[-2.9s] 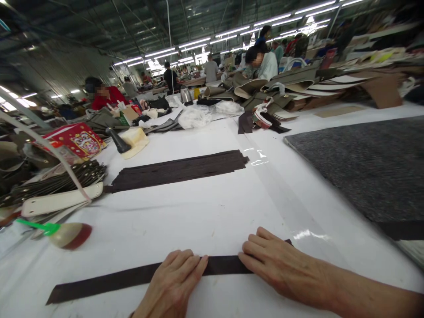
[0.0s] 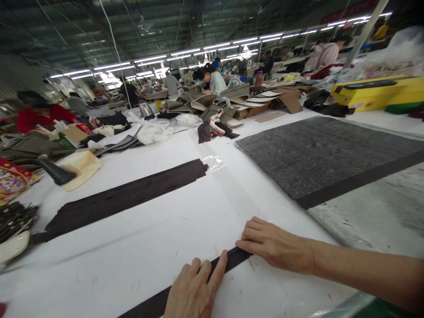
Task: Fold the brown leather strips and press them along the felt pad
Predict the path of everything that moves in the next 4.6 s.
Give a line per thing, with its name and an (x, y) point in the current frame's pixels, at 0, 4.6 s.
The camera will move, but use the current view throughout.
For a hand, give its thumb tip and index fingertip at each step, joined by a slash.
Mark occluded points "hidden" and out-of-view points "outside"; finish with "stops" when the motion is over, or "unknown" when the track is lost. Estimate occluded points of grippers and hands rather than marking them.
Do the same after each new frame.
dark brown leather strip: (371, 175) (392, 168)
left hand: (199, 278)/(224, 252) (205, 211)/(209, 198)
right hand: (247, 246)/(240, 249) (313, 203)/(302, 200)

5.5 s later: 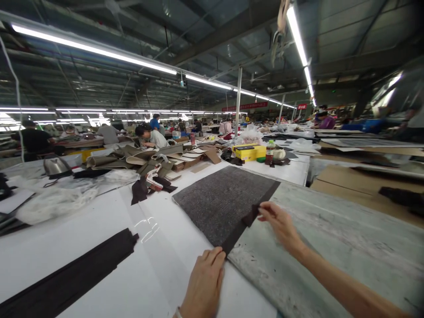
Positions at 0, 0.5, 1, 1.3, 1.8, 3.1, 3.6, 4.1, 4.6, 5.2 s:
dark brown leather strip: (256, 211) (346, 151) (290, 152) (283, 172) (293, 130) outside hidden hidden hidden hidden
left hand: (221, 267)/(228, 254) (221, 270)/(228, 254) (220, 273)/(228, 256) (219, 274)/(228, 257) (219, 278)/(227, 262) unknown
right hand: (262, 208)/(261, 209) outside/(421, 111) (303, 121)/(303, 120) (278, 141)/(282, 144) (264, 105)/(265, 111) unknown

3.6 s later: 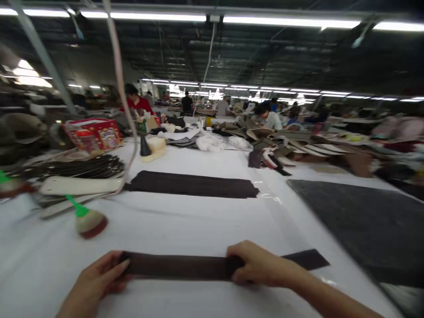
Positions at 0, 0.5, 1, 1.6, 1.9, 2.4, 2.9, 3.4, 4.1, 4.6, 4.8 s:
dark brown leather strip: (215, 268) (187, 270) (173, 264) (170, 263) (172, 262) (177, 264) (176, 264) (172, 262) (175, 263) (179, 268) (182, 270)
left hand: (136, 260)/(131, 257) (127, 259)/(127, 260) (107, 267)/(108, 252) (107, 287)/(125, 263) (109, 287)/(125, 264) (110, 290)/(124, 265) (110, 289)/(124, 265) (103, 289)/(119, 266) (103, 287)/(122, 267) (104, 284)/(129, 259) (108, 282)/(134, 258)
right hand: (245, 288)/(237, 281) (221, 240)/(219, 233) (139, 259)/(130, 260) (139, 257)/(127, 261) (140, 258)/(128, 260) (142, 258)/(128, 265) (141, 265)/(125, 265) (138, 271)/(121, 260) (148, 264)/(128, 247) (151, 262)/(139, 271) (154, 264)/(142, 272)

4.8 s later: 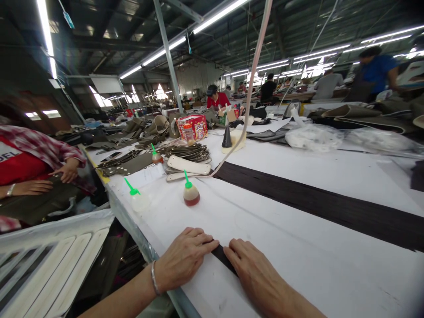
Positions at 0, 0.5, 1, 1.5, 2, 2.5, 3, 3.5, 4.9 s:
dark brown leather strip: (275, 294) (272, 296) (279, 301) (286, 305) (283, 306) outside (276, 303) (283, 312) outside
left hand: (203, 253)/(222, 245) (206, 255)/(226, 249) (224, 254)/(237, 251) (229, 265)/(244, 261) (224, 274)/(251, 268) (218, 277)/(258, 274) (240, 276)/(262, 269) (247, 293)/(268, 281) outside
right hand: (237, 261)/(227, 262) (251, 272)/(234, 270) (253, 267)/(237, 264) (266, 286)/(256, 287) (291, 306)/(268, 295) outside (271, 290)/(262, 289) outside outside

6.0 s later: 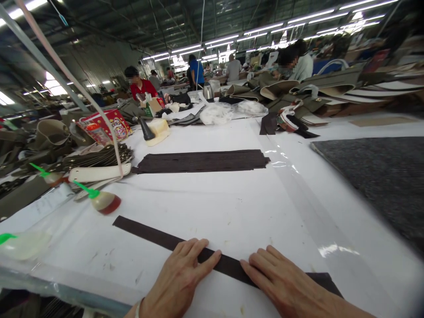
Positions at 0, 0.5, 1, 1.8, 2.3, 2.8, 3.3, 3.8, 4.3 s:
dark brown leather strip: (222, 264) (216, 261) (210, 259) (208, 259) (211, 260) (210, 263) (215, 265) (221, 267) (223, 269)
left hand: (197, 262)/(221, 252) (210, 270)/(233, 257) (246, 279)/(262, 267) (247, 282)/(269, 271) (250, 283)/(276, 274) (252, 279)/(276, 271) (299, 307)/(309, 287) (306, 306)/(322, 290) (313, 308)/(338, 297)
right hand: (266, 277)/(240, 266) (281, 285)/(264, 280) (275, 284)/(264, 278) (314, 303)/(295, 292) (339, 315)/(313, 301) (354, 309)/(333, 310) outside/(330, 302) outside/(339, 300) outside/(351, 311)

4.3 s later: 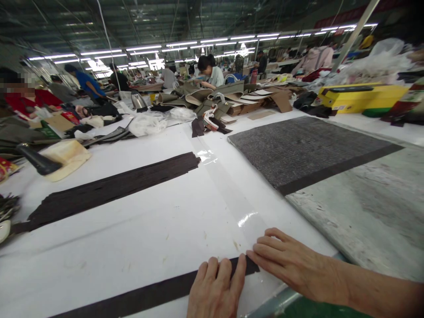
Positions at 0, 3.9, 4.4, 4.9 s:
dark brown leather strip: (149, 297) (133, 189) (149, 182) (149, 182)
left hand: (231, 274)/(243, 254) (81, 205)/(88, 200) unknown
right hand: (269, 271)/(248, 260) (179, 164)/(179, 167) (275, 170)/(271, 171) (288, 184)/(283, 186)

